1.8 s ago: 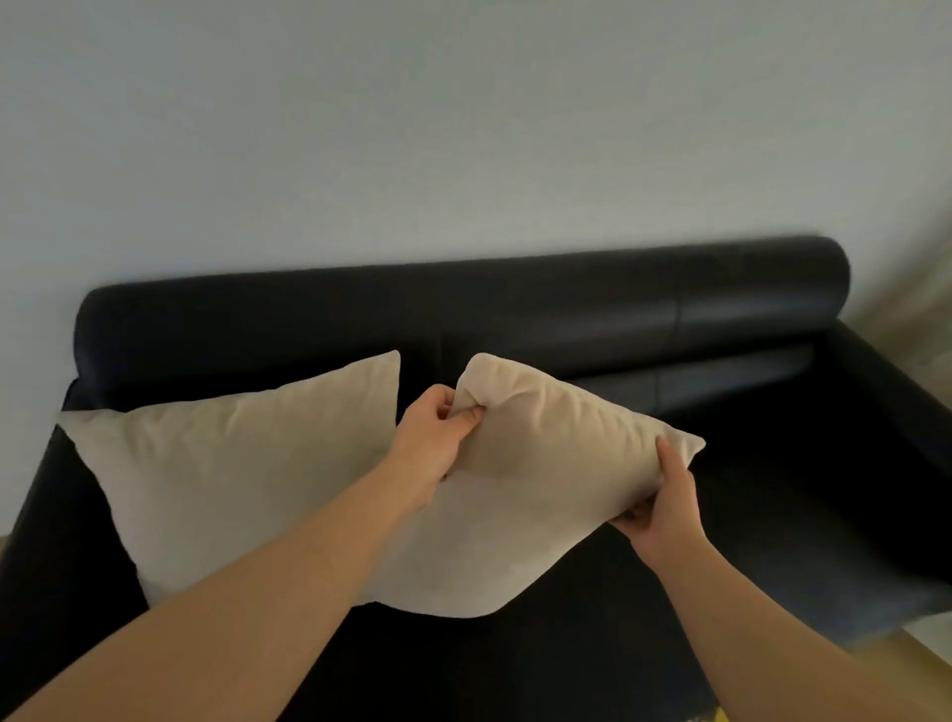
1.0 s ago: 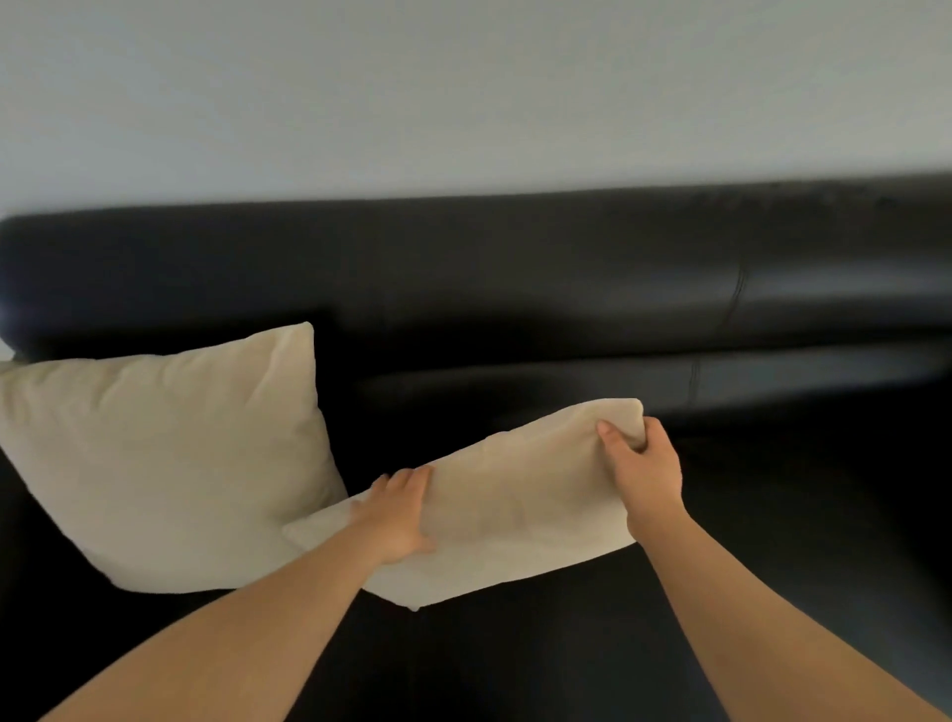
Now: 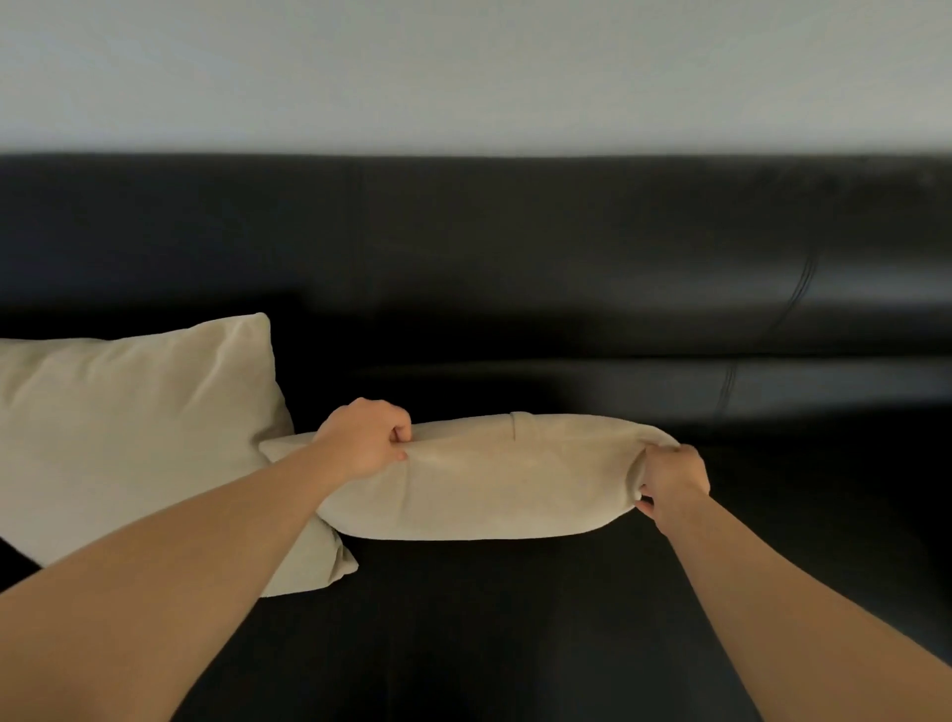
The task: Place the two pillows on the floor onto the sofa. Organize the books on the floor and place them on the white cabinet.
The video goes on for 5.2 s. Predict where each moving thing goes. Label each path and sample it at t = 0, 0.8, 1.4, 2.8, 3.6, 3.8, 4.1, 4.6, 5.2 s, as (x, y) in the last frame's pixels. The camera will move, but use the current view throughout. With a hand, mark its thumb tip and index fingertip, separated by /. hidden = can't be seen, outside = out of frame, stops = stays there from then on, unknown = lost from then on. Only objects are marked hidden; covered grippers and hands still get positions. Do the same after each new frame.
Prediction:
small beige rectangular pillow: (491, 476) (502, 475) (488, 478) (523, 379) stops
left hand: (407, 445)/(408, 442) (412, 403)/(411, 417) (401, 403)/(403, 405) outside unknown
right hand: (653, 459)/(666, 447) (646, 420)/(656, 425) (619, 424)/(640, 414) outside unknown

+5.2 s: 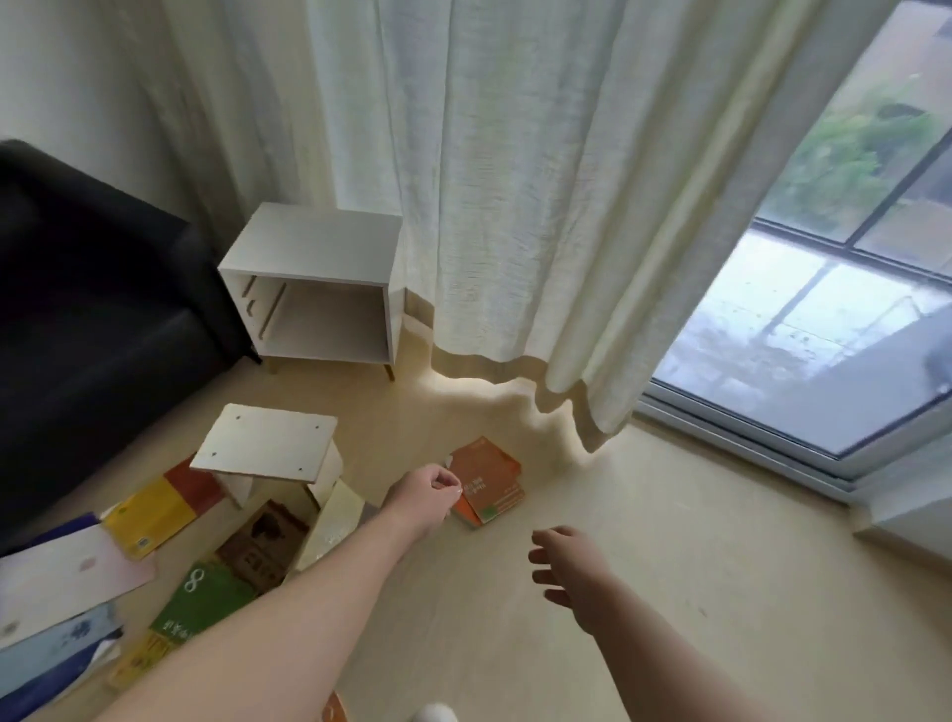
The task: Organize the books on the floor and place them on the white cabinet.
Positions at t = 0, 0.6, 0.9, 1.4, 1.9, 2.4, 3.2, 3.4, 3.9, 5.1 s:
brown-orange textbook with green corner: (486, 473) (486, 473) (486, 473) (485, 481) (468, 455) (480, 475) (449, 495) (447, 478) (400, 296) (288, 207)
bright orange book: (467, 509) (467, 509) (467, 509) (467, 509) (467, 509) (467, 509) (467, 520) (465, 504) (416, 329) (279, 234)
left hand: (456, 483)/(460, 487) (473, 399)/(478, 398) (463, 453)/(466, 452) (452, 496)/(454, 495) (442, 505)/(438, 506) (460, 500)/(451, 509) (435, 525)/(428, 538) (427, 508)/(424, 517) (387, 304)/(380, 308) (246, 197)/(248, 202)
right hand: (534, 537)/(530, 543) (529, 402)/(527, 408) (514, 445)/(512, 447) (482, 474)/(501, 455) (481, 445)/(479, 444) (501, 470)/(525, 466) (468, 477)/(471, 477) (469, 455)/(471, 455) (441, 282)/(446, 284) (300, 196)/(303, 203)

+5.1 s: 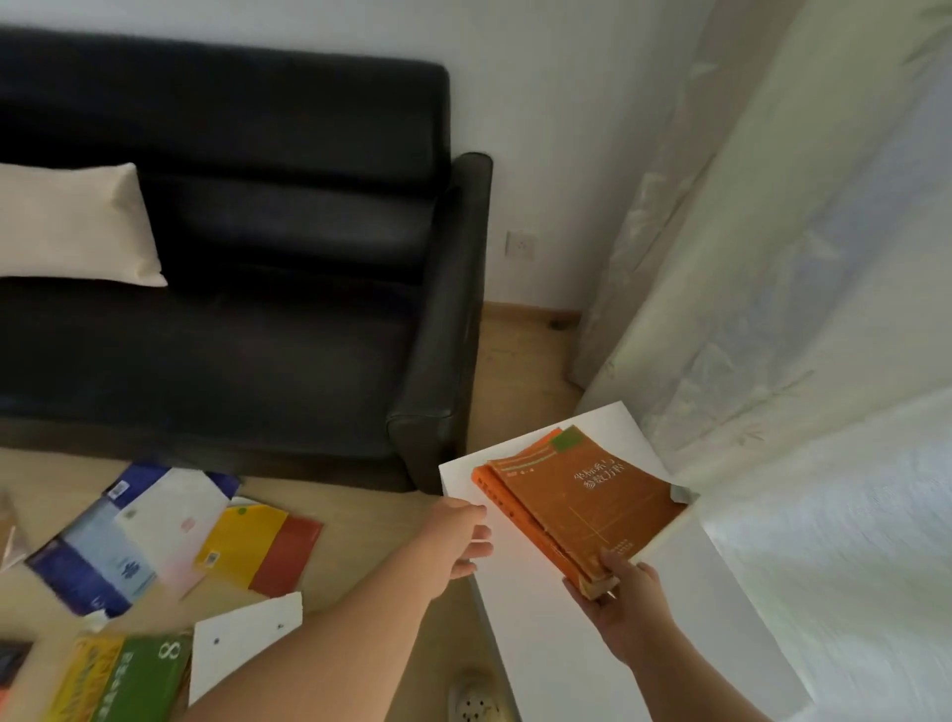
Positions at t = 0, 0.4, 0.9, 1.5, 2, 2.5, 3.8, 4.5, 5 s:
brown-orange textbook with green corner: (592, 499) (574, 500) (564, 514) (564, 514) (564, 514) hidden hidden hidden hidden
bright orange book: (528, 524) (522, 537) (513, 539) (513, 539) (513, 539) hidden hidden hidden hidden
left hand: (480, 509)/(482, 508) (470, 504)/(471, 506) (265, 621)/(275, 615) outside outside outside outside outside outside
right hand: (596, 553)/(602, 547) (593, 544)/(594, 552) (374, 656)/(387, 642) outside outside outside outside outside outside

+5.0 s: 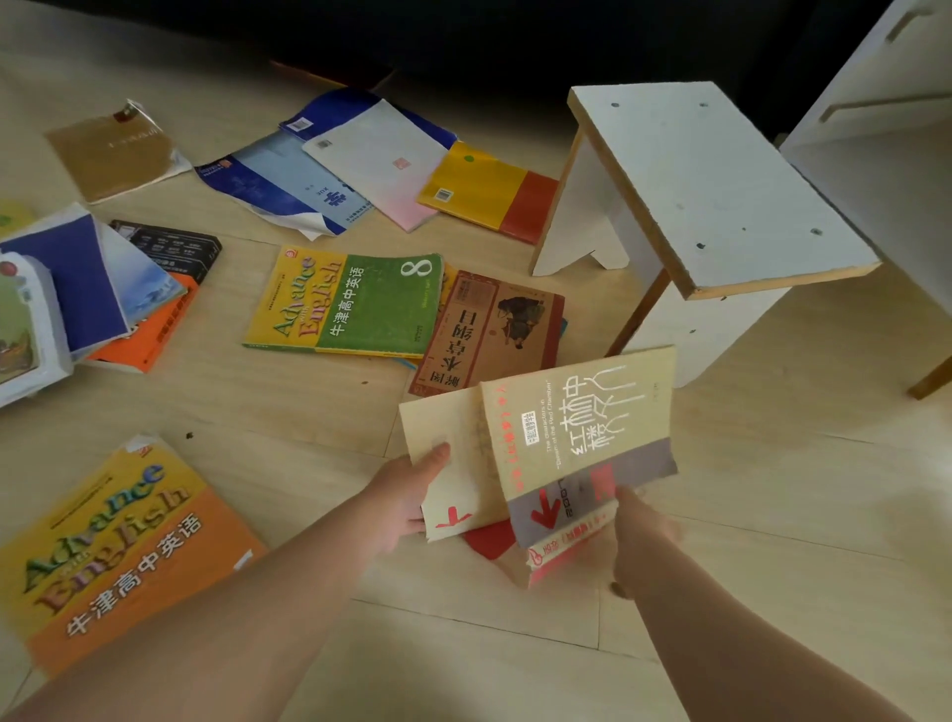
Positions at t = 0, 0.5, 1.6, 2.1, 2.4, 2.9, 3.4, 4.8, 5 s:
thick cream book with grey band and red arrow: (562, 451) (554, 450) (541, 467) (502, 433) (476, 382) (508, 404) (514, 408) (483, 406) (483, 426)
left hand: (450, 443)/(448, 461) (448, 435)/(438, 455) (448, 390)/(460, 431) (461, 409)/(437, 347) (480, 358)/(507, 281) (521, 359)/(525, 321) (517, 368)/(511, 318) (455, 370)/(501, 328) (472, 361)/(488, 314)
right hand: (611, 489)/(638, 524) (566, 511)/(559, 515) (538, 510)/(533, 540) (571, 463)/(600, 442) (496, 396)/(516, 343) (540, 399)/(592, 335) (556, 391)/(594, 372) (503, 520)/(494, 473) (494, 542)/(480, 492)

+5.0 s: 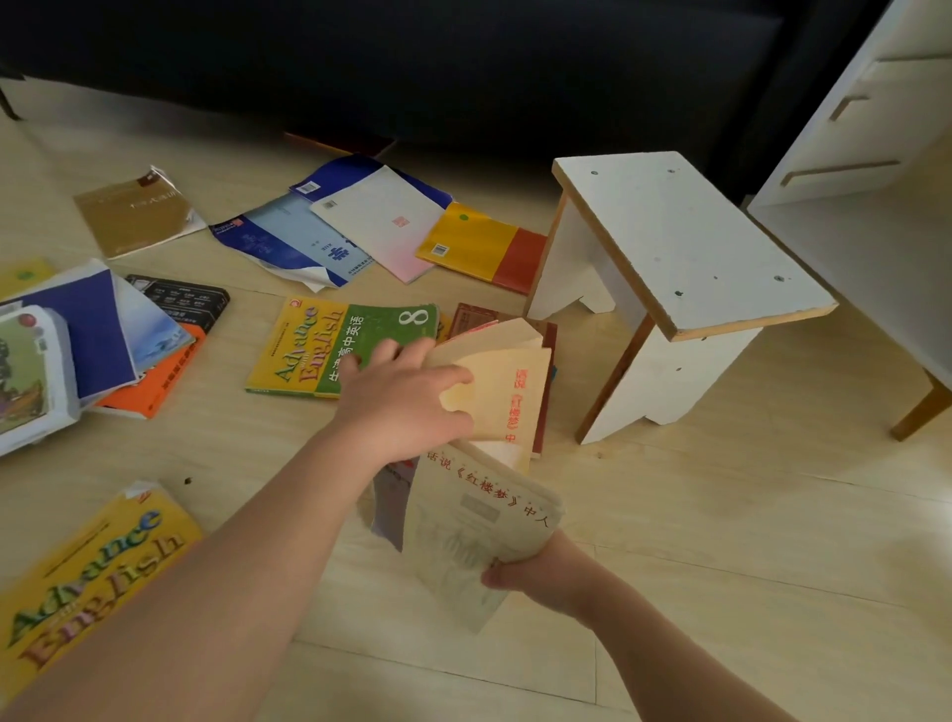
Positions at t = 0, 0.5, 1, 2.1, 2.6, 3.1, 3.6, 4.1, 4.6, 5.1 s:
thick cream book with grey band and red arrow: (476, 469) (477, 461) (463, 457) (536, 552) (525, 557) (540, 512) (563, 477) (558, 449) stops
brown illustrated book with red spine: (483, 320) (483, 320) (483, 320) (497, 366) (500, 337) (425, 500) (476, 511) (499, 507) (493, 502) (496, 497)
green and yellow English 8 textbook: (342, 347) (342, 347) (342, 347) (342, 347) (342, 347) (342, 347) (342, 347) (347, 347) (388, 343) (426, 338)
left hand: (463, 406)/(478, 362) (459, 435)/(472, 413) (425, 480)/(434, 423) (438, 419)/(427, 425) (457, 346)/(445, 347) (495, 453)/(501, 428) (524, 446)/(525, 404) (424, 385)/(422, 402) unknown
right hand: (485, 585)/(472, 535) (498, 473)/(532, 402) (488, 463)/(498, 416) (564, 532)/(567, 546) (564, 544)/(558, 556) (595, 492)/(536, 506) (502, 530)/(534, 519) (529, 537)/(561, 538) stops

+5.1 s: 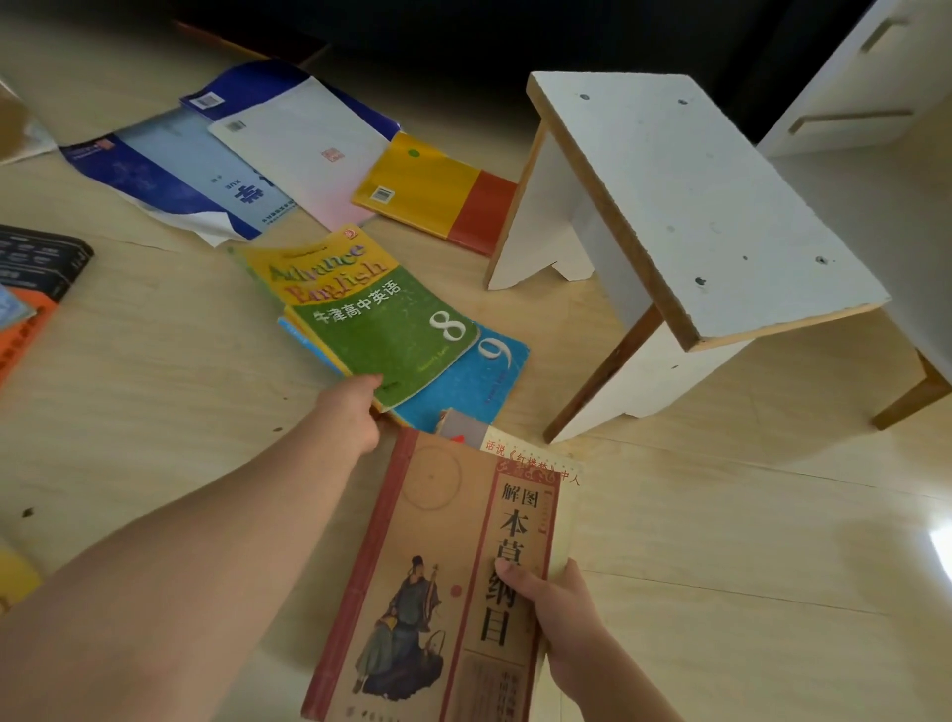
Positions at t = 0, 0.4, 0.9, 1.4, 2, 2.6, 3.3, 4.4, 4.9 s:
thick cream book with grey band and red arrow: (521, 450) (517, 449) (538, 473) (563, 499) (518, 510) hidden hidden outside outside
brown illustrated book with red spine: (439, 581) (442, 585) (381, 682) outside outside hidden hidden outside outside
green and yellow English 8 textbook: (361, 313) (375, 276) (459, 493) (459, 489) (376, 496) hidden hidden outside outside
blue and yellow English 9 textbook: (461, 390) (296, 395) outside (425, 712) outside hidden hidden outside outside
left hand: (386, 381)/(389, 383) (334, 274)/(291, 249) (360, 556)/(377, 518) (413, 550)/(372, 534) (309, 577)/(291, 612) unknown
right hand: (488, 573)/(517, 562) (484, 568)/(515, 569) (593, 537)/(530, 536) (500, 609)/(509, 581) (443, 588)/(444, 586) unknown

